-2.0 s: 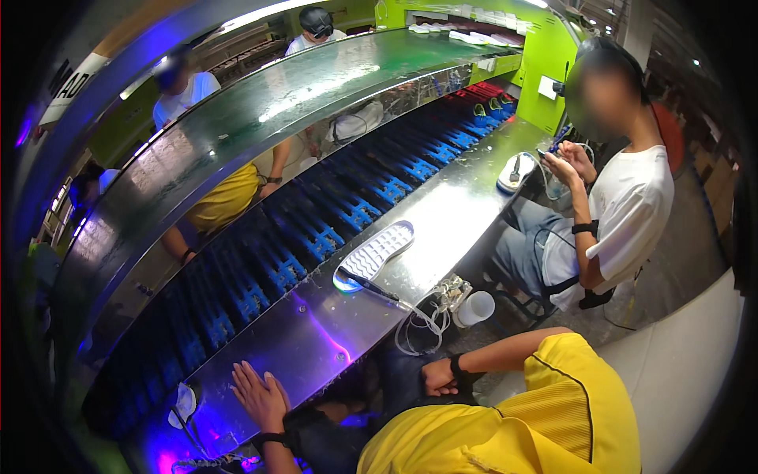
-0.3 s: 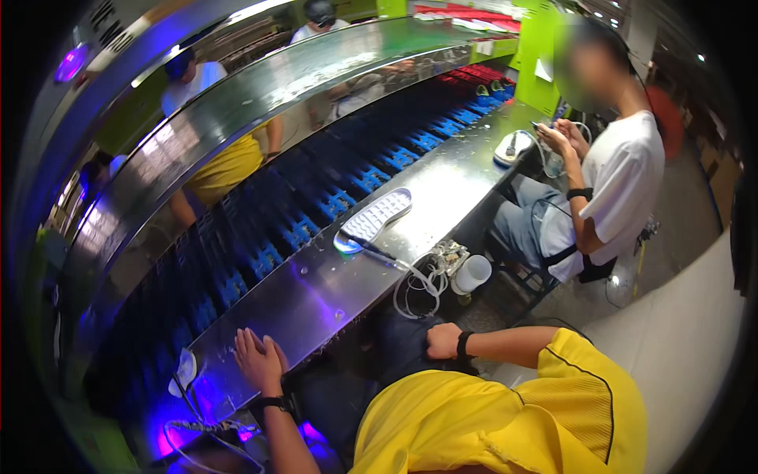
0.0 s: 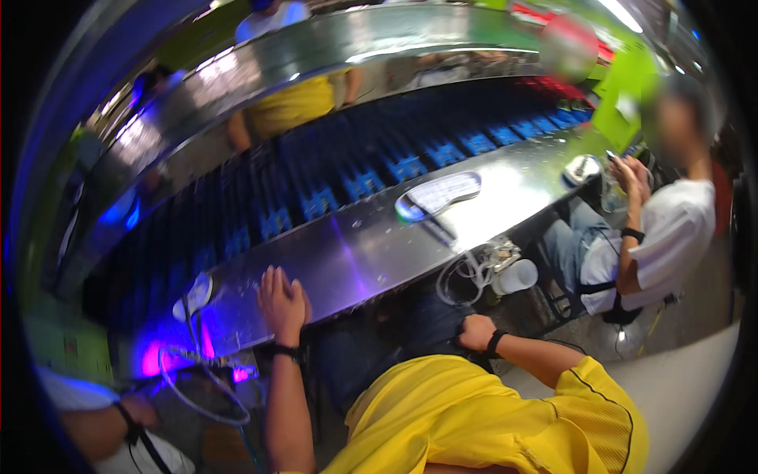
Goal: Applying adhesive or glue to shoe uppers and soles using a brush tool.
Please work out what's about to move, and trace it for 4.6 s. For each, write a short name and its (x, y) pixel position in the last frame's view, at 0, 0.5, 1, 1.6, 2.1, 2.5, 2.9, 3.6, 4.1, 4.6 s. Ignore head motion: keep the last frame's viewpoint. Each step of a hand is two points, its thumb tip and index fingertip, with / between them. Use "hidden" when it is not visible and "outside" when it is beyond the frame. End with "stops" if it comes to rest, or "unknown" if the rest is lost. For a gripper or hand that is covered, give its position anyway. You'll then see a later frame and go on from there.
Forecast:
small whitish scrap of dried glue: hidden hidden hidden hidden hidden hidden hidden hidden (356, 313) (376, 340)
left hand: (294, 282)/(278, 268) (295, 287)/(296, 273) (317, 292)/(317, 274) (305, 287)/(296, 267) (301, 290)/(292, 272) stops
right hand: (458, 337)/(466, 336) (453, 338)/(463, 343) (448, 333)/(460, 336) (445, 343)/(454, 341) (345, 304)/(346, 314) (348, 309)/(347, 314) (387, 323)/(385, 325) (353, 305)/(352, 312) (361, 308)/(360, 314) (378, 326)/(378, 331)

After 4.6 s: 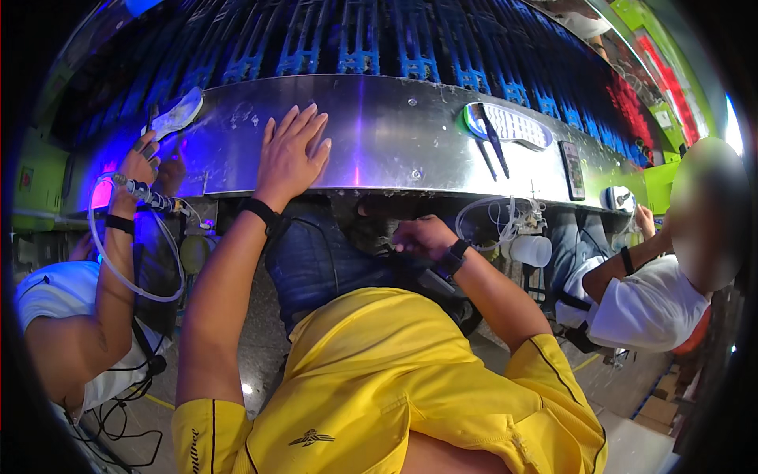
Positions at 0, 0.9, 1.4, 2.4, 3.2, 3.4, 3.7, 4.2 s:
small whitish scrap of dried glue: (388, 244) (422, 189) (446, 187) (420, 198) (415, 209) (415, 196) (407, 195) (365, 192)
left hand: (324, 143)/(322, 115) (367, 126)/(372, 100) unknown
right hand: (398, 227)/(396, 234) (430, 187)/(423, 188) (454, 188)/(450, 189) (427, 197)/(426, 205) (420, 210)/(416, 210) (418, 197)/(414, 198) (413, 193)/(410, 194) (368, 192)/(370, 194)

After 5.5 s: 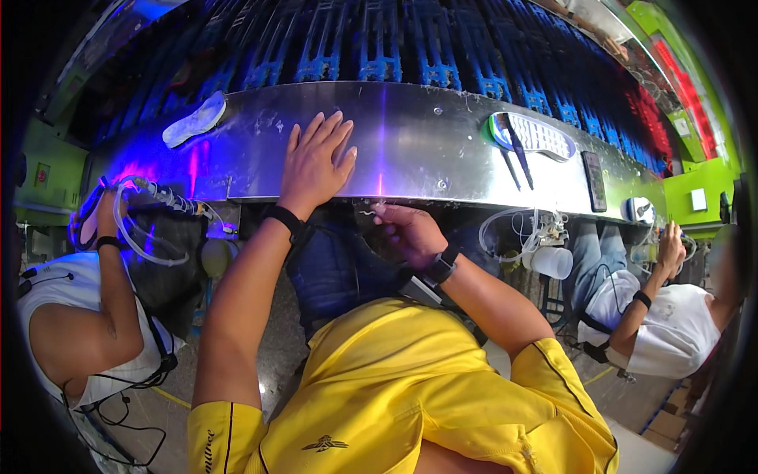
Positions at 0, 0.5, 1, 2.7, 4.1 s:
small whitish scrap of dried glue: (374, 210) (362, 228) (374, 206) (367, 231) (462, 203)
left hand: (349, 152)/(346, 123) (347, 152)/(345, 123) (344, 153)/(342, 125) (349, 152)/(346, 124) (376, 144)/(378, 116)
right hand: (377, 211)/(373, 214) (370, 226)/(362, 228) (380, 206)/(375, 207) (373, 229)/(363, 232) (465, 204)/(461, 202)

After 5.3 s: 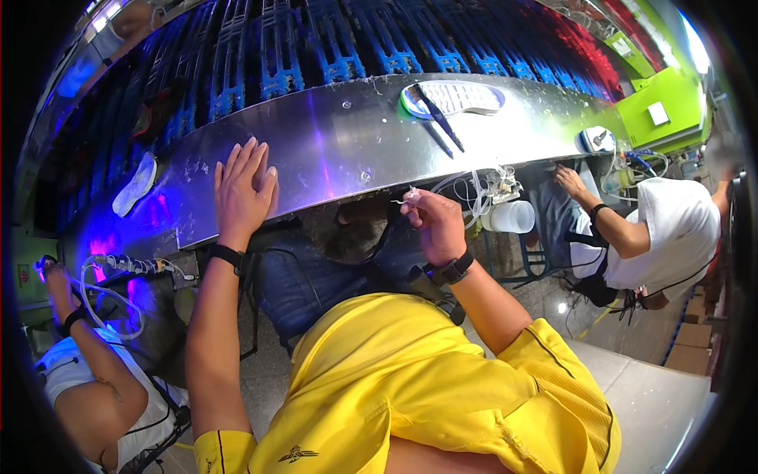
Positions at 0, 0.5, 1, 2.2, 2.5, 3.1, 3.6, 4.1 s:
small whitish scrap of dried glue: (407, 197) (380, 196) (373, 219) (382, 207) (416, 183) (488, 108) (518, 85) (547, 59)
right hand: (414, 196)/(404, 196) (387, 194)/(381, 198) (378, 212)/(374, 217) (389, 204)/(375, 194) (426, 183)/(417, 170) (500, 109)/(493, 107) (521, 80)/(520, 80) (554, 55)/(550, 57)

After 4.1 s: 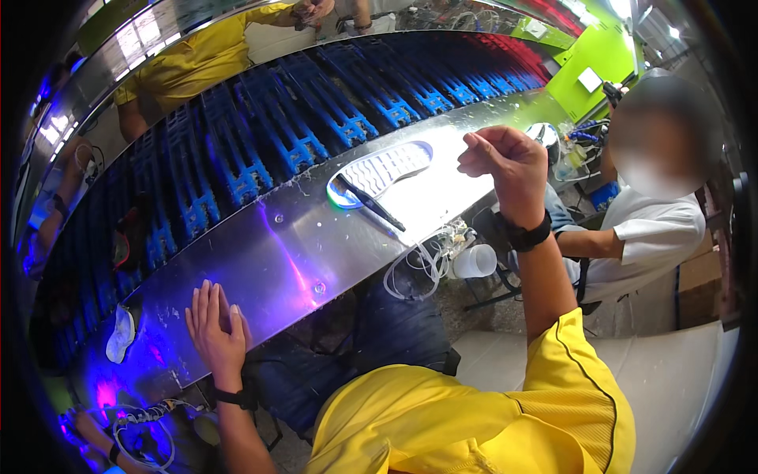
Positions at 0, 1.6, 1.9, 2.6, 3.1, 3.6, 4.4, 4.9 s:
right hand: (469, 138)/(466, 137) (425, 147)/(424, 148) (421, 147)/(422, 148) (421, 150)/(420, 148) (431, 146)/(421, 143) (432, 151)/(423, 150) (435, 146)/(427, 143) (467, 148)/(451, 141)

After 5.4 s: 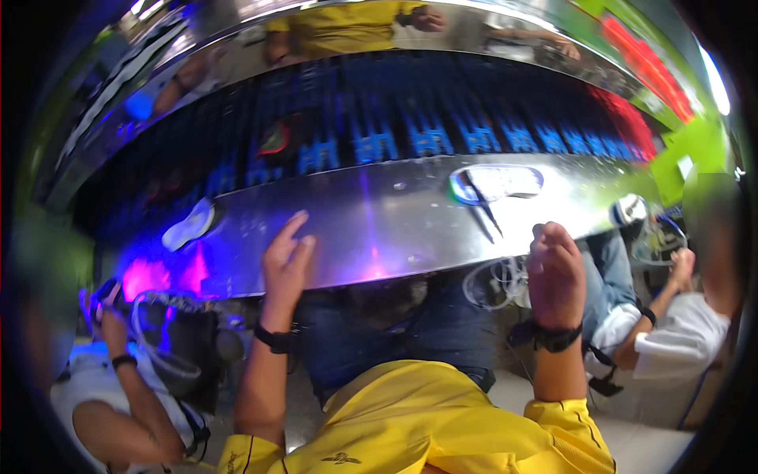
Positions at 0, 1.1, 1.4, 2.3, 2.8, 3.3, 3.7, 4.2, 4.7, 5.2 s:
black glue brush with hose: (483, 204) (483, 204) (483, 204) (483, 204) (483, 204) (483, 204) (480, 207) (497, 200) (467, 228) (431, 247)
black shoe upper with red collar: (284, 136) (284, 136) (284, 136) (284, 136) (284, 136) (284, 136) (328, 110) (316, 156) (341, 218) (340, 276)
left hand: (315, 245)/(307, 220) outside outside outside (280, 411)/(275, 409) (323, 179)/(317, 165) (335, 123)/(322, 106) (292, 152)/(307, 150) (366, 252)/(336, 191) (353, 296)/(337, 257)
right hand: (543, 250)/(541, 228) (472, 312)/(469, 307) (468, 320)/(465, 314) (435, 340)/(431, 336) (446, 356)/(435, 346) (483, 223)/(495, 200) (490, 222)/(496, 212) (511, 217)/(495, 220) (483, 252)/(474, 235) (431, 259)/(420, 267)

